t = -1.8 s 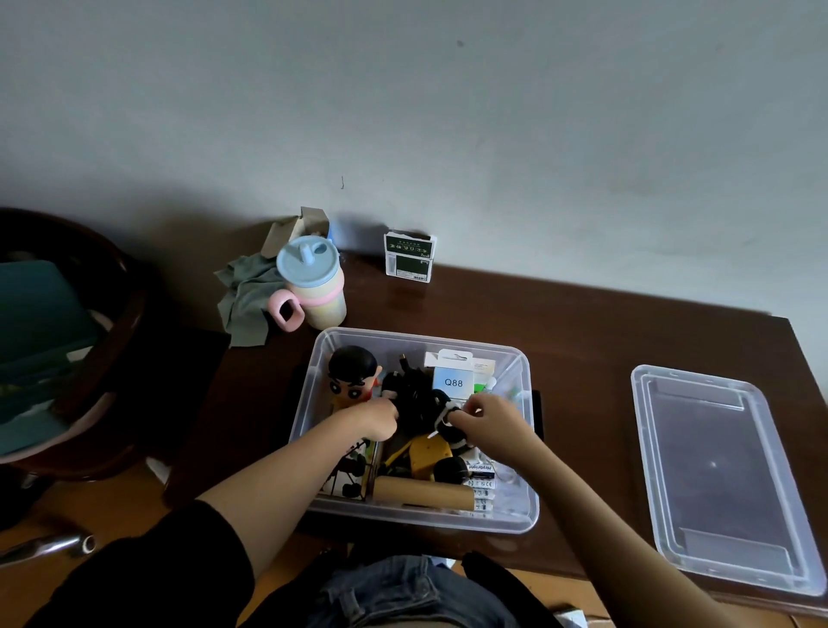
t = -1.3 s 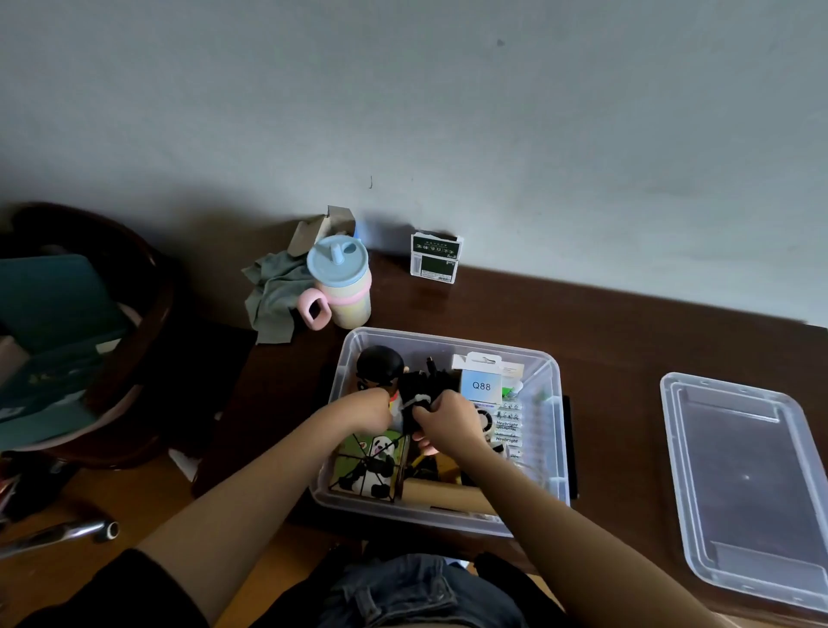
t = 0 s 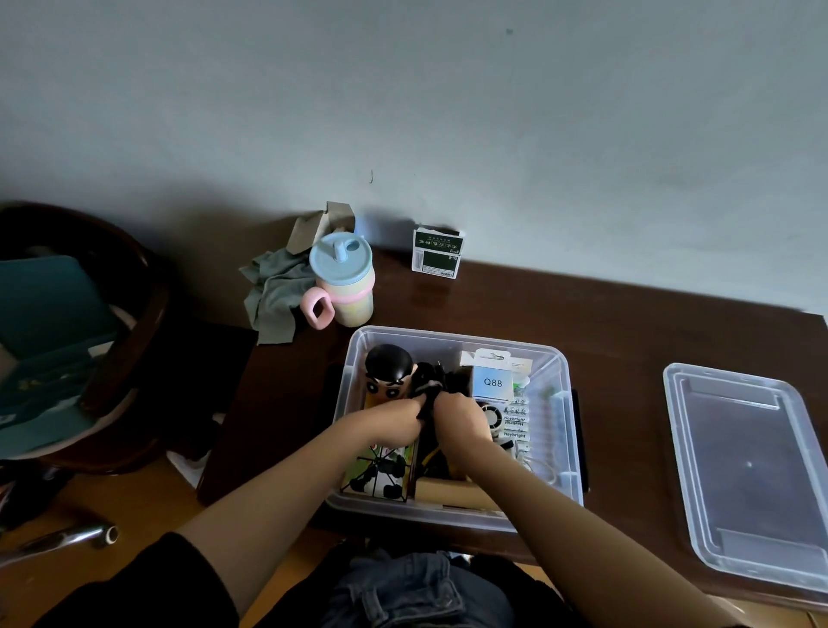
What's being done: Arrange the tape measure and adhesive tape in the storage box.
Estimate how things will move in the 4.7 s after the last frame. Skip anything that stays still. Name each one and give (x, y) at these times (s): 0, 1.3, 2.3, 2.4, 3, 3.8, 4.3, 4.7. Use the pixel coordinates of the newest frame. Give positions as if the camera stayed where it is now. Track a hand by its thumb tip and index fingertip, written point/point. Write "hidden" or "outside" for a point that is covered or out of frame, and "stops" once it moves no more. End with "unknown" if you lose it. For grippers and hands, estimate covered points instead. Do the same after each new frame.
yellow tape measure: (465, 461) (465, 461) (462, 454) (462, 455) (467, 444) (455, 414) (474, 395) (462, 398)
black adhesive tape roll with yellow label: hidden hidden (488, 473) (487, 472) (523, 448) hidden hidden hidden
yellow utility knife: (431, 456) (431, 456) hidden hidden hidden (426, 436) (503, 420) (537, 440)
left hand: (422, 420)/(428, 391) (413, 421)/(421, 424) (442, 463)/(451, 445) (446, 460)/(450, 445) (467, 455)/(449, 439) (443, 409)/(435, 402) (462, 397)/(470, 395) (454, 398)/(459, 397)
right hand: (453, 411)/(443, 411) (436, 418)/(429, 426) (505, 466)/(469, 456) (499, 467)/(470, 455) (516, 453)/(543, 446) (478, 440)/(485, 437) (528, 399)/(522, 406) (548, 393)/(549, 403)

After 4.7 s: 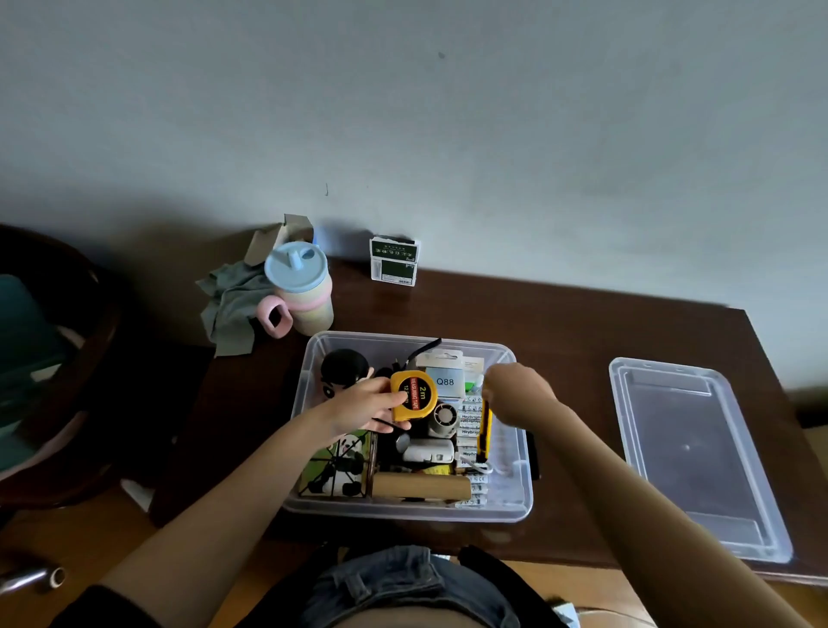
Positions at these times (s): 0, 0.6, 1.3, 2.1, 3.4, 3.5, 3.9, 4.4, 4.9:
yellow tape measure: (414, 394) (413, 397) (418, 403) (418, 404) (399, 407) (399, 411) (405, 425) (402, 422) (399, 419)
yellow utility knife: (485, 430) (484, 404) (489, 455) (485, 404) stops
white charger with coiled cable: (428, 451) (428, 451) (428, 451) (428, 451) (444, 448) stops
left hand: (407, 395)/(414, 395) (405, 397)/(412, 398) (411, 404)/(416, 403) (412, 404)/(413, 402) (398, 398)/(397, 385) (399, 403)/(399, 389) (407, 418)/(409, 399) (401, 417)/(403, 399) (398, 413)/(400, 396)
right hand: (497, 387)/(499, 396) (511, 374)/(494, 372) (493, 390)/(479, 386) (484, 452)/(473, 453) (457, 424)/(467, 441) (454, 416)/(466, 435) (440, 445)/(441, 426) (433, 441)/(460, 454) (443, 442)/(459, 444)

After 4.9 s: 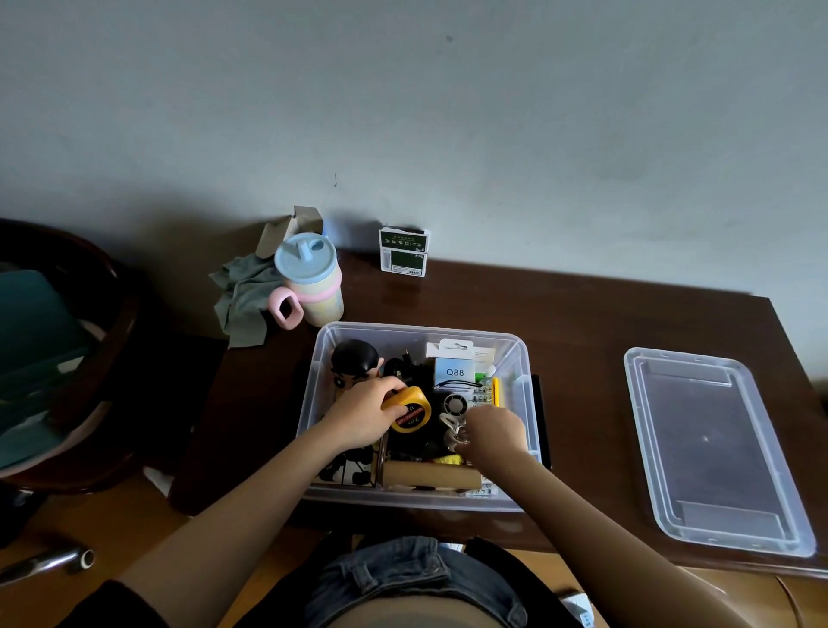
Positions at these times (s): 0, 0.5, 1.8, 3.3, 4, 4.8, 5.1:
yellow tape measure: (409, 409) (420, 396) (491, 385) (510, 364) (502, 380) (496, 391) (498, 393)
yellow glue tube with red cap: (449, 460) hidden (455, 458) (497, 425) stops
white charger with coiled cable: (454, 433) (458, 439) (458, 439) (458, 439) (452, 451) (463, 435) (468, 438)
left hand: (408, 404)/(410, 387) (415, 396)/(421, 381) (420, 443)/(424, 444) (454, 406)/(431, 408) (411, 444)/(413, 448) (446, 429)/(441, 443) (458, 428)/(447, 433)
right hand: (453, 432)/(470, 434) (427, 400)/(429, 361) (483, 385)/(492, 386) (505, 364)/(516, 368) (494, 381)/(508, 386) (488, 387)/(502, 393) (491, 389)/(505, 394)

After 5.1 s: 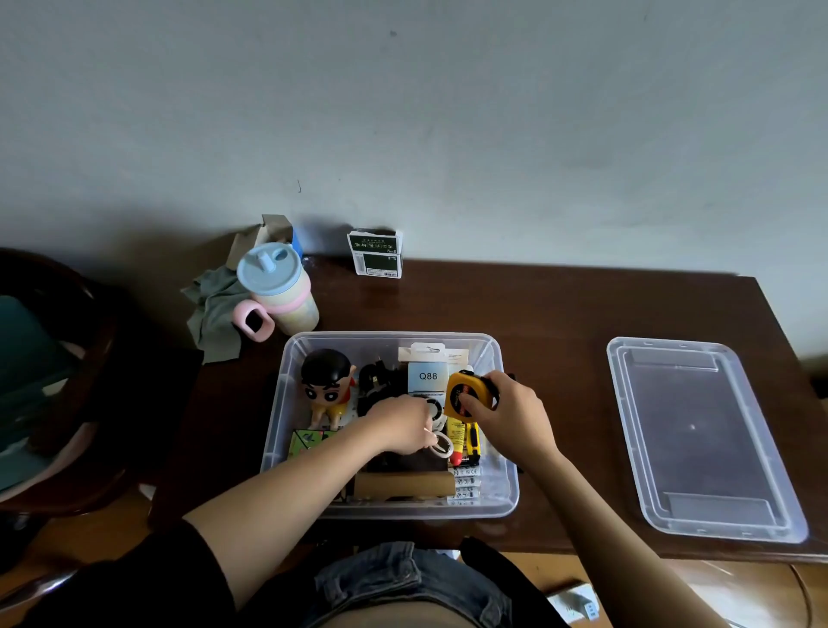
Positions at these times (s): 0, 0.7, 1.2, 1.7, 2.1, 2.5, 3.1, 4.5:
yellow tape measure: (470, 396) (465, 432) (460, 448) (464, 437) (465, 435) (456, 432) (415, 439) (382, 464)
left hand: (432, 434)/(422, 439) (432, 433)/(420, 436) (441, 431)/(433, 428) (438, 435)/(424, 416) (374, 451)/(385, 436) (371, 447)/(381, 450) (379, 405)/(383, 390) (366, 405)/(367, 408)
right hand: (462, 392)/(477, 397) (477, 426)/(486, 434) (470, 438)/(477, 443) (471, 432)/(483, 438) (462, 430)/(466, 414) (451, 427)/(457, 412) (416, 436)/(421, 419) (403, 450)/(396, 449)

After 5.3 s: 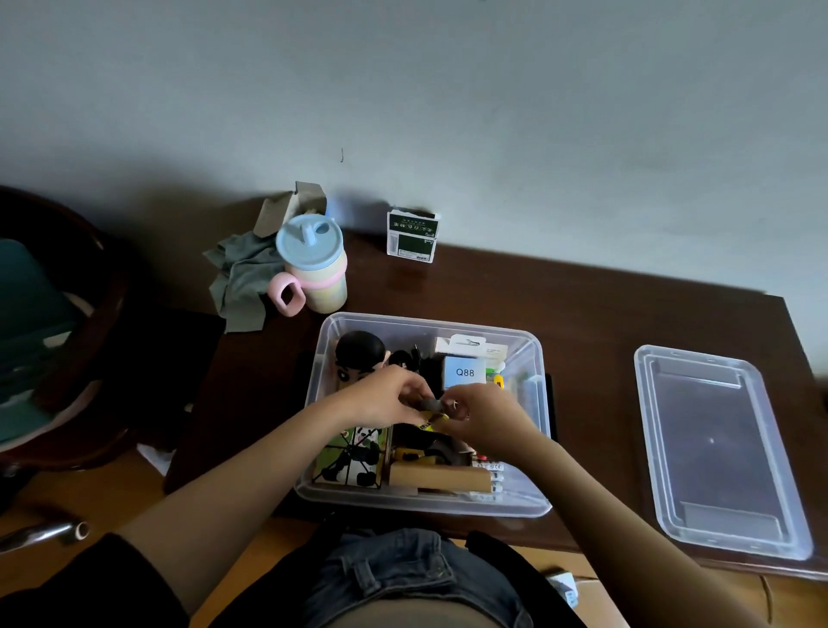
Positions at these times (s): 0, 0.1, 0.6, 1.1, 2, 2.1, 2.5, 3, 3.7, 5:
black adhesive tape roll with yellow label: (431, 412) (442, 419) (450, 458) hidden hidden hidden hidden hidden hidden hidden
yellow glue tube with red cap: (492, 430) (492, 430) (492, 430) (492, 430) (492, 430) (492, 430) (492, 430) (488, 446) (486, 408) (425, 427)
left hand: (430, 422)/(438, 409) (437, 431)/(444, 416) (438, 448)/(451, 447) (428, 413)/(438, 421) (436, 436)/(408, 408) (433, 437)/(408, 406) (425, 434)/(406, 410) (410, 423)/(403, 414) (405, 402)/(425, 413) (402, 397)/(418, 407)
right hand: (433, 419)/(440, 409) (446, 425)/(454, 421) (479, 453)/(458, 448) (490, 430)/(480, 441) (496, 413)/(502, 434) (510, 407)/(517, 428) (516, 417)/(513, 429) (498, 417)/(488, 417) (485, 393)/(491, 402) (473, 387)/(476, 398)

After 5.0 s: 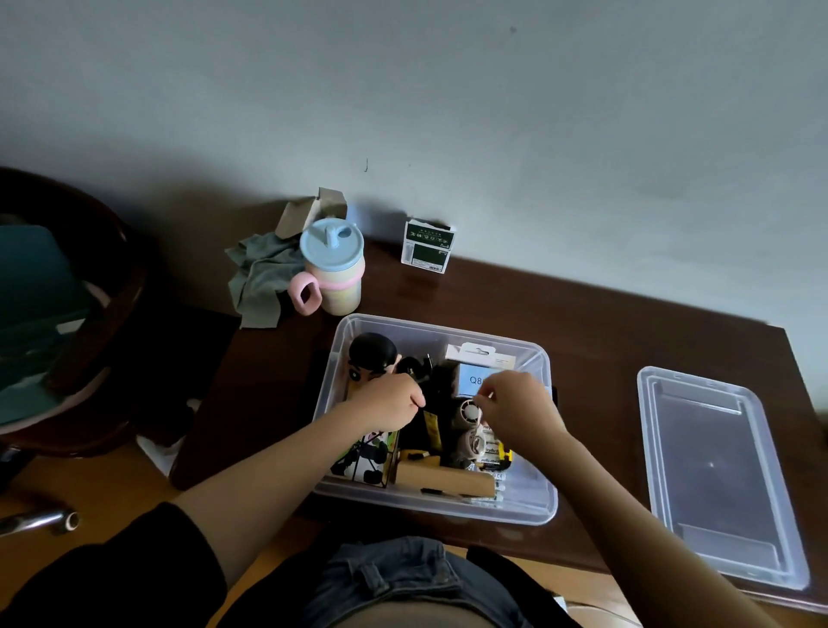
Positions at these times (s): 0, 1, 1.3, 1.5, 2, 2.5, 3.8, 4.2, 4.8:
left hand: (411, 400)/(426, 411) (426, 412)/(419, 411) (417, 417)/(422, 419) (416, 417)/(420, 415) (424, 420)/(421, 422) (474, 401)/(446, 422) (468, 374)/(456, 389) (463, 377)/(452, 380) (430, 362)/(444, 357)
right hand: (482, 393)/(484, 405) (466, 433)/(483, 422) (468, 434)/(478, 420) (482, 436)/(481, 421) (490, 445)/(487, 417) (463, 440)/(478, 440) (512, 409)/(481, 391) (511, 404)/(492, 390) (521, 386)/(513, 358)

